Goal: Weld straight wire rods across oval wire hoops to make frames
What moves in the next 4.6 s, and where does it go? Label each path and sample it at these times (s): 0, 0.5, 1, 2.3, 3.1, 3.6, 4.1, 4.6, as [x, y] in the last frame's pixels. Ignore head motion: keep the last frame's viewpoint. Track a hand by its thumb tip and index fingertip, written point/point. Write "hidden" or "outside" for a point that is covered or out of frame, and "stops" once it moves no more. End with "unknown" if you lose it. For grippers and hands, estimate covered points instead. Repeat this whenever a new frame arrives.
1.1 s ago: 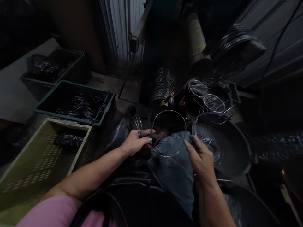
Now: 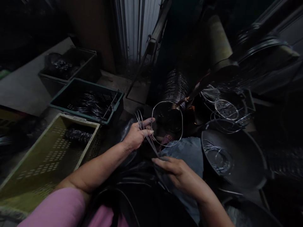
oval wire hoop: [167, 124] [170, 127] [174, 130] [193, 120] [188, 127] [170, 130] [172, 124] [173, 120]
bunch of wire rods: [141, 122] [141, 121] [145, 124] [158, 116] [152, 117] [138, 119] [139, 115] [141, 113]
straight wire rod: [152, 146] [146, 153] [180, 125] hidden [195, 120] [183, 126] [183, 118] [184, 114]
straight wire rod: hidden hidden hidden [183, 114] [175, 121] [160, 125] [162, 120] [163, 117]
straight wire rod: hidden hidden hidden [173, 116] [193, 119] [168, 131] [170, 125] [172, 121]
left hand: [155, 132]/[156, 120] [154, 133]/[156, 121] [159, 135]/[161, 125] [175, 128]/[177, 118] [168, 129]/[170, 120] [154, 133]/[155, 122] [155, 127]/[156, 117] [157, 123]/[159, 114]
right hand: [166, 168]/[150, 160] [164, 171]/[147, 166] [168, 165]/[167, 142] [174, 142]/[171, 128] [184, 152]/[181, 133] [174, 154]/[170, 142] [178, 145]/[172, 135] [180, 142]/[175, 133]

